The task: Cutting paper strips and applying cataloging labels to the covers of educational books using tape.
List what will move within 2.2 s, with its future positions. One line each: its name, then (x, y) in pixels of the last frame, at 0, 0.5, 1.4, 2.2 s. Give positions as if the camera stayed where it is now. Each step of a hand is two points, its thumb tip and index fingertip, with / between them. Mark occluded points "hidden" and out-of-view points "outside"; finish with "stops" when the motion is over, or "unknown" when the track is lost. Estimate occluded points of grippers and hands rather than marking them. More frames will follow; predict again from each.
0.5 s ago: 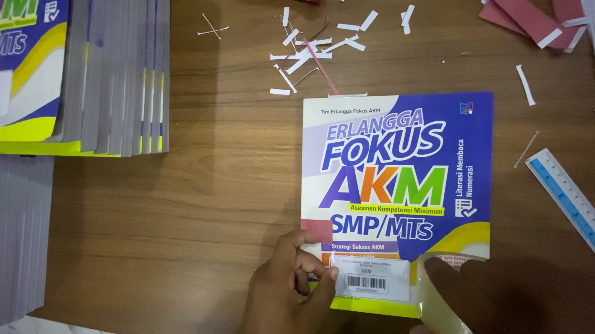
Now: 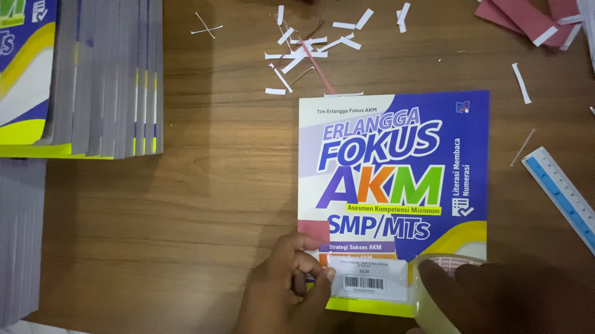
roll of clear tape: hidden (444, 292) (455, 302) (463, 309)
left hand: (328, 277)/(316, 246) (331, 278)/(331, 281) (335, 288)/(339, 267) (356, 306)/(384, 266)

